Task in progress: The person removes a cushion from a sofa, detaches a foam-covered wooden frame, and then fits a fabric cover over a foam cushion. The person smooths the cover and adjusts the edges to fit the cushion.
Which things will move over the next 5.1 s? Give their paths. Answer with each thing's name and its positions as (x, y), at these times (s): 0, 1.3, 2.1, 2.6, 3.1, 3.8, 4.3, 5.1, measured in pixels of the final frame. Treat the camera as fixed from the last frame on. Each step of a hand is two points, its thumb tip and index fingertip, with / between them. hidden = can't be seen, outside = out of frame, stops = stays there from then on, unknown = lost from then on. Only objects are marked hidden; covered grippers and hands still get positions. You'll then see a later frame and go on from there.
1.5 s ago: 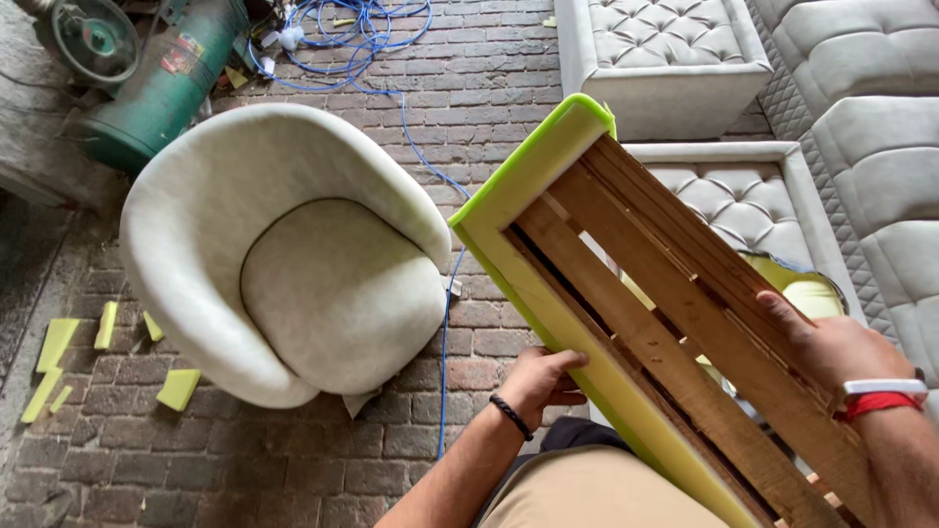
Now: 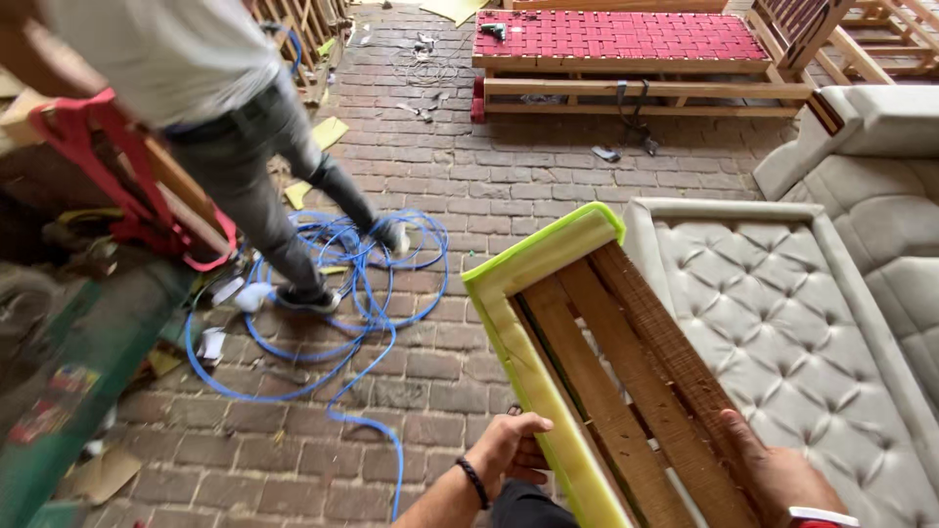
wooden frame padded with green foam: (616, 381) outside outside outside outside outside outside outside
left hand: (545, 415)/(558, 442) outside/(469, 6) outside outside outside outside outside outside
right hand: (731, 414)/(752, 464) (562, 8)/(582, 35) outside outside outside outside outside outside

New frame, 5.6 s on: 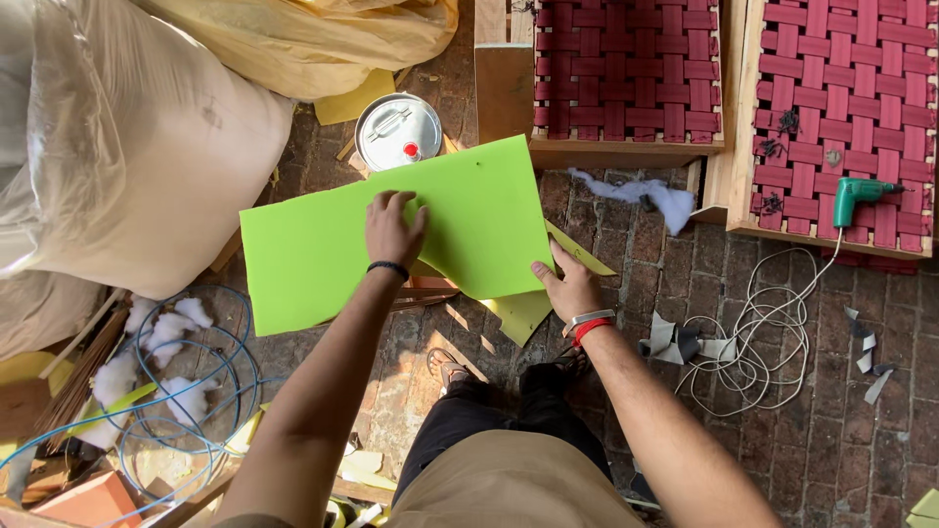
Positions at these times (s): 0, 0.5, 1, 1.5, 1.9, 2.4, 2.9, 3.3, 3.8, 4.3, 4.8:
wooden frame padded with green foam: (403, 238) (432, 234) (505, 248) (505, 248) hidden hidden hidden hidden hidden hidden hidden
left hand: (432, 199)/(416, 181) (459, 145)/(456, 149) (580, 117)/(582, 121) (903, 245)/(895, 247) outside outside outside outside outside outside outside
right hand: (529, 258)/(549, 229) (619, 325)/(611, 317) (733, 332)/(722, 327) (893, 428)/(869, 422) outside outside outside outside outside outside outside

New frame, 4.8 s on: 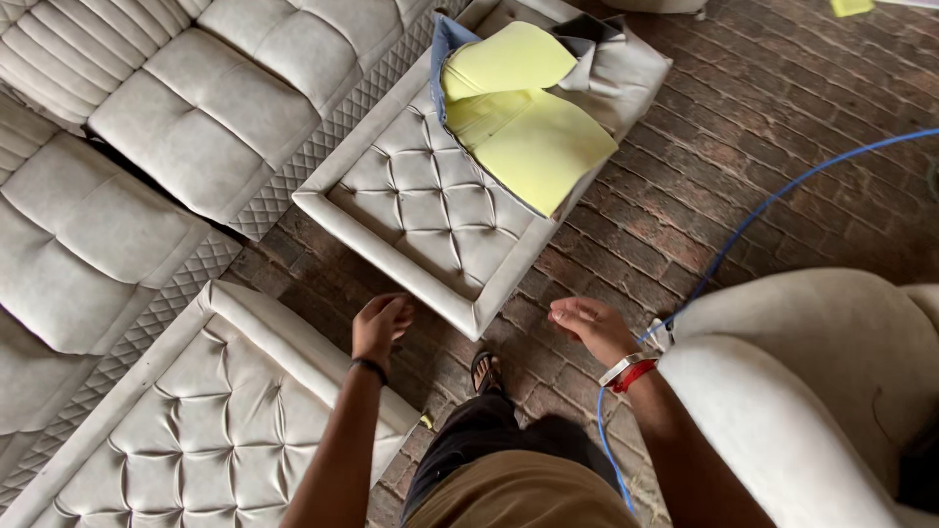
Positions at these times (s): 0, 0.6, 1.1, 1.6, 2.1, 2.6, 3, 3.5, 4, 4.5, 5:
grey fabric cover with yellow foam lining: (531, 110) (531, 110) (515, 101) (515, 97) (462, 256) outside outside outside outside outside hidden
left hand: (397, 302)/(403, 299) (449, 199)/(452, 204) (500, 237)/(499, 246) (505, 226)/(492, 239) (449, 294)/(418, 295) outside outside outside outside unknown
right hand: (563, 312)/(557, 308) (557, 128)/(562, 135) (514, 68)/(534, 37) (473, 146)/(480, 152) (440, 275)/(429, 285) outside outside outside outside unknown

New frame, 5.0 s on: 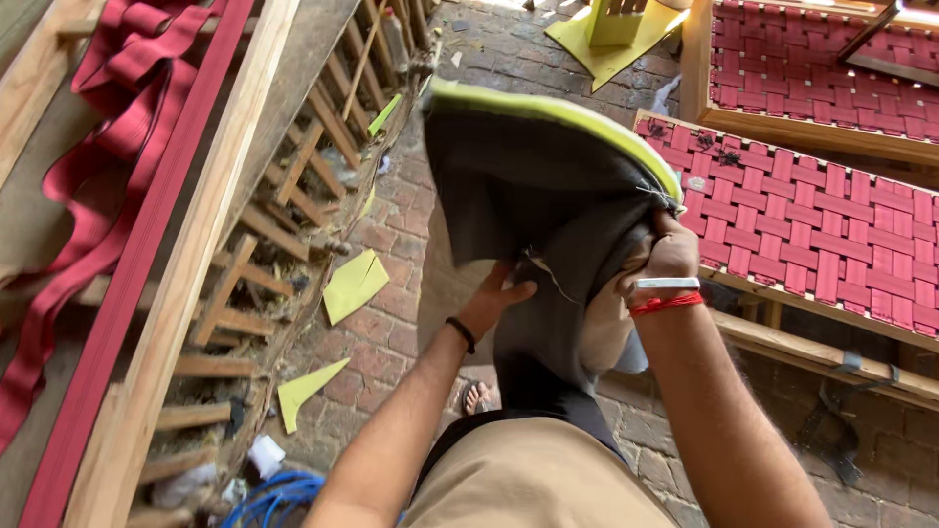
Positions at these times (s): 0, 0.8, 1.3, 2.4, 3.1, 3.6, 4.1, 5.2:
grey fabric cover with yellow foam lining: (543, 220) outside outside outside outside outside outside outside
left hand: (532, 283)/(525, 255) outside outside outside outside outside outside outside
right hand: (662, 203)/(636, 190) outside outside outside outside outside outside outside

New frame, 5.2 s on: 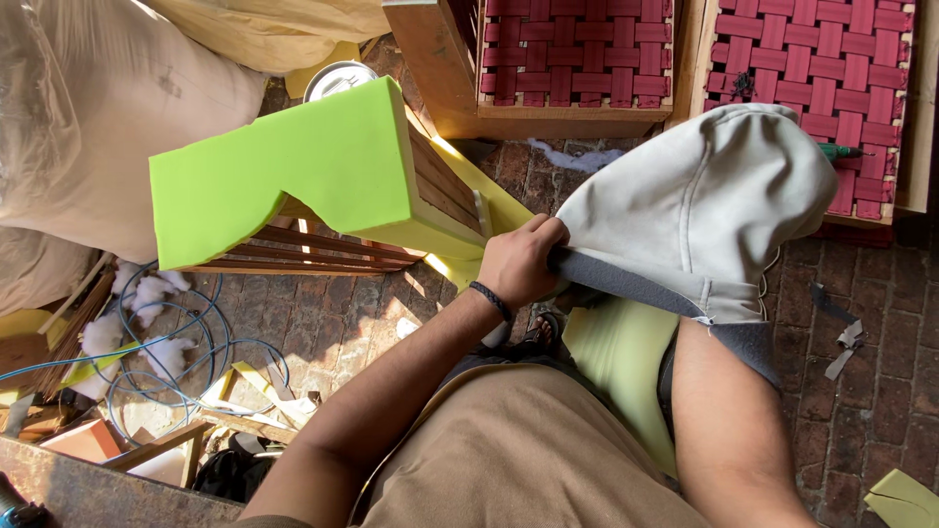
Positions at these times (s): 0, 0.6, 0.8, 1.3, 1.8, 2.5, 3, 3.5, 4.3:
grey fabric cover with yellow foam lining: (682, 257) (735, 297) (744, 287) (639, 204) (412, 185) (407, 192) (397, 261) (407, 280) (416, 291)
left hand: (559, 264)/(560, 241) (558, 249)/(565, 226) (579, 181)/(573, 165) outside (314, 75)/(330, 69) (318, 139)/(326, 118) (335, 155)/(349, 138) (369, 255)/(410, 227) (359, 246)/(390, 223)
right hand: (764, 145)/(752, 124) (840, 204)/(827, 184) (849, 209)/(839, 189) (582, 234)/(597, 232) (366, 328)/(389, 314) (489, 284)/(497, 282) (418, 392)/(423, 387) (402, 370)/(389, 352) (322, 405)/(323, 414)

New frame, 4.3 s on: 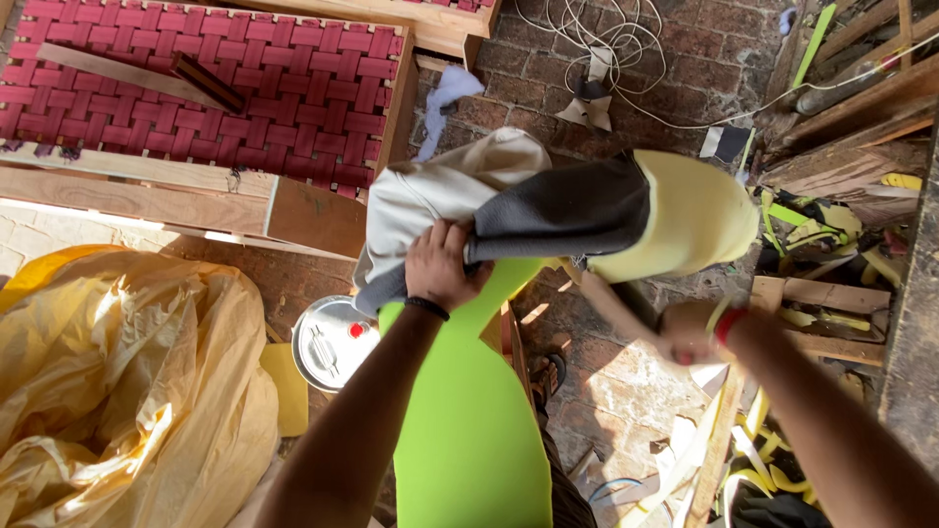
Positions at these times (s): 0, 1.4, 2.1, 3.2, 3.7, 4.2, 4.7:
grey fabric cover with yellow foam lining: (543, 213) (506, 208) (476, 256) (480, 248) (477, 289) (492, 288) (492, 288)
left hand: (487, 264)/(466, 223) (419, 253)/(429, 238) (392, 311)/(407, 279) (399, 299)/(401, 275) (372, 320)/(381, 315) (397, 182)/(411, 194) (403, 184)/(413, 194)
right hand: (663, 351)/(672, 353) (567, 250)/(592, 234) (540, 324)/(556, 317) (530, 379)/(536, 337) (553, 388)/(553, 386) (539, 156)/(528, 170) (549, 166)/(547, 162)

